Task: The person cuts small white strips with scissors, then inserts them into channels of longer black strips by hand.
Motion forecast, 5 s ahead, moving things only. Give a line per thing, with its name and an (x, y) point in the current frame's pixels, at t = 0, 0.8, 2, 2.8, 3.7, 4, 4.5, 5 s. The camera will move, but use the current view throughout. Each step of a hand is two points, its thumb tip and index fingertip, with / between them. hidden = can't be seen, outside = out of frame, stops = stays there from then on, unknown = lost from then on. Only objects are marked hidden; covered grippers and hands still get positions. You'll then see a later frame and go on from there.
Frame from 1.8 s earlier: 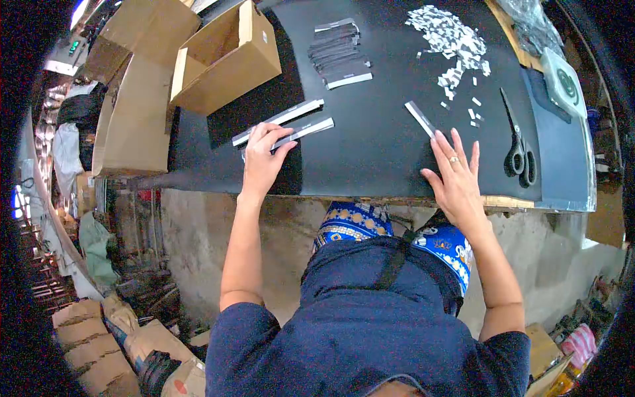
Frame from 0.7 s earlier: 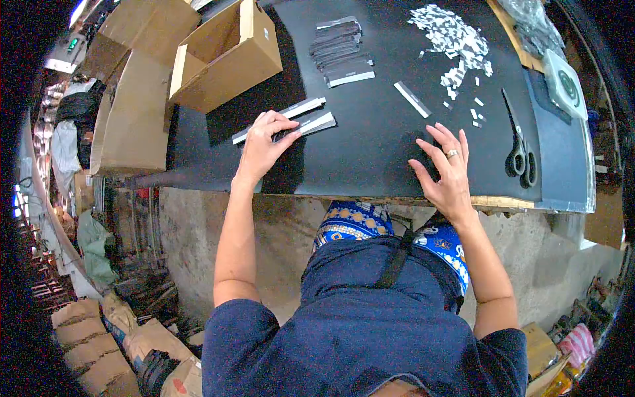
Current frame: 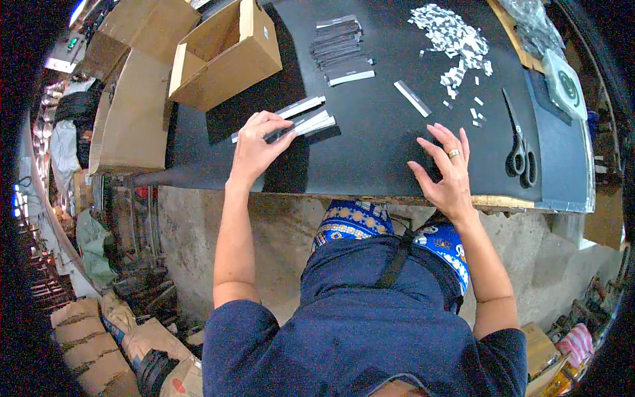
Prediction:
bunch of long black-and-white strips: (294, 128) (406, 151) (406, 149) (402, 149) stops
short black-and-white strip: (412, 98) (412, 98) (412, 98) (407, 97) (418, 147) stops
left hand: (292, 134)/(288, 124) (401, 157)/(409, 144) (399, 153)/(408, 142) stops
right hand: (415, 164)/(422, 141) (436, 154)/(431, 145) (441, 155)/(437, 142) (417, 110)/(426, 106) (430, 156)/(434, 153) stops

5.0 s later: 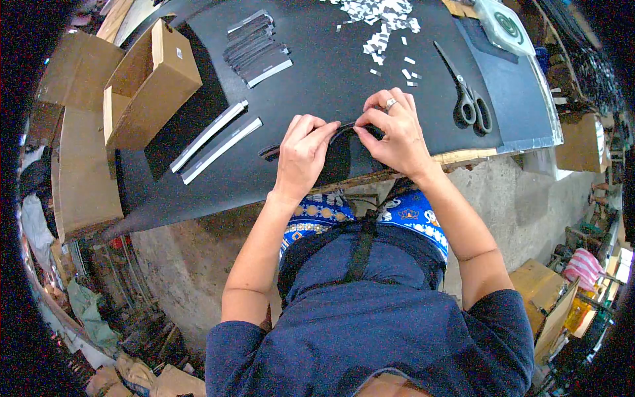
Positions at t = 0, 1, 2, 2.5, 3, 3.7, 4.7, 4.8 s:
black scissors: (467, 93) (467, 93) (467, 93) (467, 93) (467, 93) (467, 93) (435, 121) (416, 126)
bunch of long black-and-white strips: (332, 133) (339, 130) (337, 126) (326, 138) (340, 127) (341, 127) (340, 101) (339, 101)
short black-and-white strip: (348, 125) (349, 125) (356, 120) (360, 123) (369, 116) (368, 114) (367, 84) (367, 82)
left hand: (331, 133)/(335, 123) (335, 136)/(335, 126) (331, 131)/(336, 119) (343, 130)/(347, 121) (361, 117)/(361, 118) (361, 117)/(361, 119) (364, 80)/(366, 87) (362, 79)/(365, 86)
right hand: (363, 128)/(364, 125) (362, 124)/(358, 121) (373, 119)/(364, 105) (373, 116)/(368, 97) (376, 127)/(368, 96) (390, 118)/(382, 90) (431, 138)/(436, 126) (411, 144)/(417, 133)

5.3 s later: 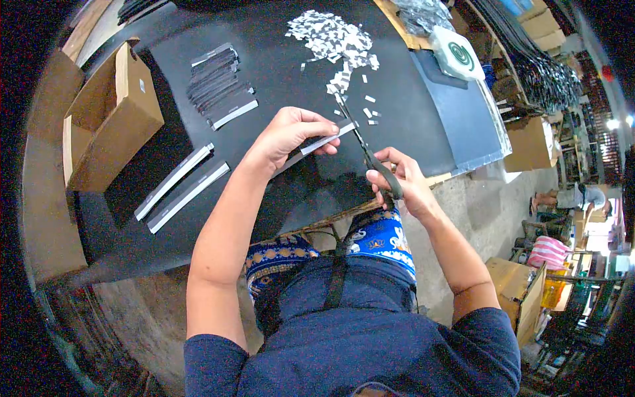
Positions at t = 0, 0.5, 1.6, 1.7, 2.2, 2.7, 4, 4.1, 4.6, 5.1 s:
black scissors: (370, 157) (369, 157) (371, 158) (371, 153) (363, 95) (373, 86) (384, 189) (376, 183) (368, 177) (366, 177)
short black-and-white strip: (336, 133) (337, 132) (334, 133) (335, 131) (338, 128) (350, 118) (345, 113) stops
left hand: (335, 126)/(336, 133) (336, 127)/(336, 134) (334, 126)/(335, 132) (333, 125)/(335, 129) (339, 122)/(341, 111) (336, 130)/(341, 124) (324, 147)/(334, 125) stops
right hand: (367, 173)/(371, 162) (365, 174)/(370, 161) (366, 179)/(369, 162) (365, 175)/(369, 159) (349, 116)/(362, 98) (360, 103)/(369, 86) (390, 222)/(392, 197) (384, 214)/(387, 190) (375, 206)/(380, 185) (375, 205)/(378, 185)

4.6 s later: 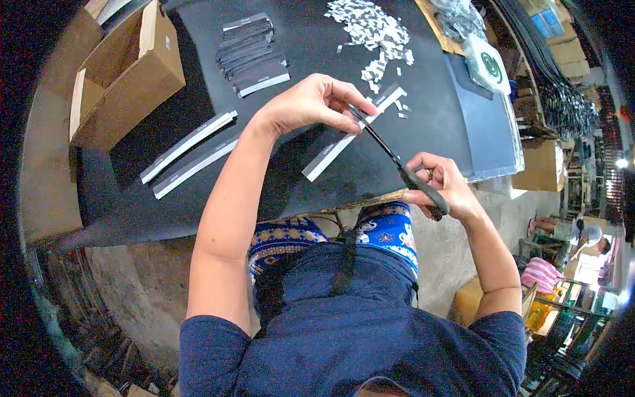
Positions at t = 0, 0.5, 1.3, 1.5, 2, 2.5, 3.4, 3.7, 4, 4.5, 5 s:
black scissors: (403, 168) (402, 167) (400, 170) (400, 172) (465, 148) (453, 149) stops
bunch of long black-and-white strips: (344, 141) (343, 141) (344, 142) (332, 154) (324, 158) (288, 183) (255, 194) (256, 192) (264, 188) (309, 177) (333, 180)
short black-and-white strip: (384, 101) (385, 101) (386, 104) (387, 104) (381, 110) (341, 140) (289, 104) (280, 93) (297, 84) (387, 145) hidden
short black-and-white strip pieces: hidden hidden hidden hidden (384, 113) (344, 143) (287, 107) stops
left hand: (358, 133)/(371, 114) (359, 133)/(372, 114) (360, 136)/(374, 117) (358, 138)/(372, 118) (351, 142)/(365, 123) (312, 172)/(326, 154) (275, 176)/(270, 168) (277, 174)/(270, 167) (282, 168)/(270, 160) (334, 157)/(345, 101) (354, 153)/(389, 91)
right hand: (402, 198)/(408, 178) (402, 198)/(406, 178) (400, 197)/(404, 181) (400, 200)/(404, 184) (454, 157)/(475, 147) (445, 133)/(445, 125) (303, 100)/(309, 97) (294, 95)/(302, 97) (320, 79)/(323, 76) (389, 137)/(391, 125) (373, 154)/(364, 142)

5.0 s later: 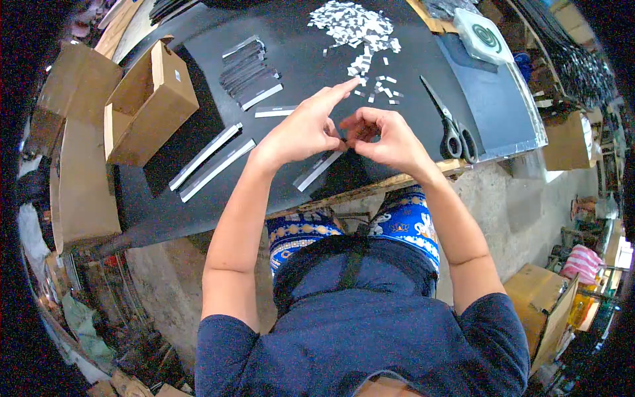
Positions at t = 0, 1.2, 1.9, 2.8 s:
bunch of long black-and-white strips: (319, 169) (350, 149) (341, 158) (340, 155)
short black-and-white strip: hidden (371, 131) (344, 149) (342, 149)
left hand: (335, 142)/(357, 79) (325, 157)/(329, 146) stops
right hand: (354, 141)/(346, 131) (391, 133)/(390, 122) (365, 155)/(361, 150) unknown

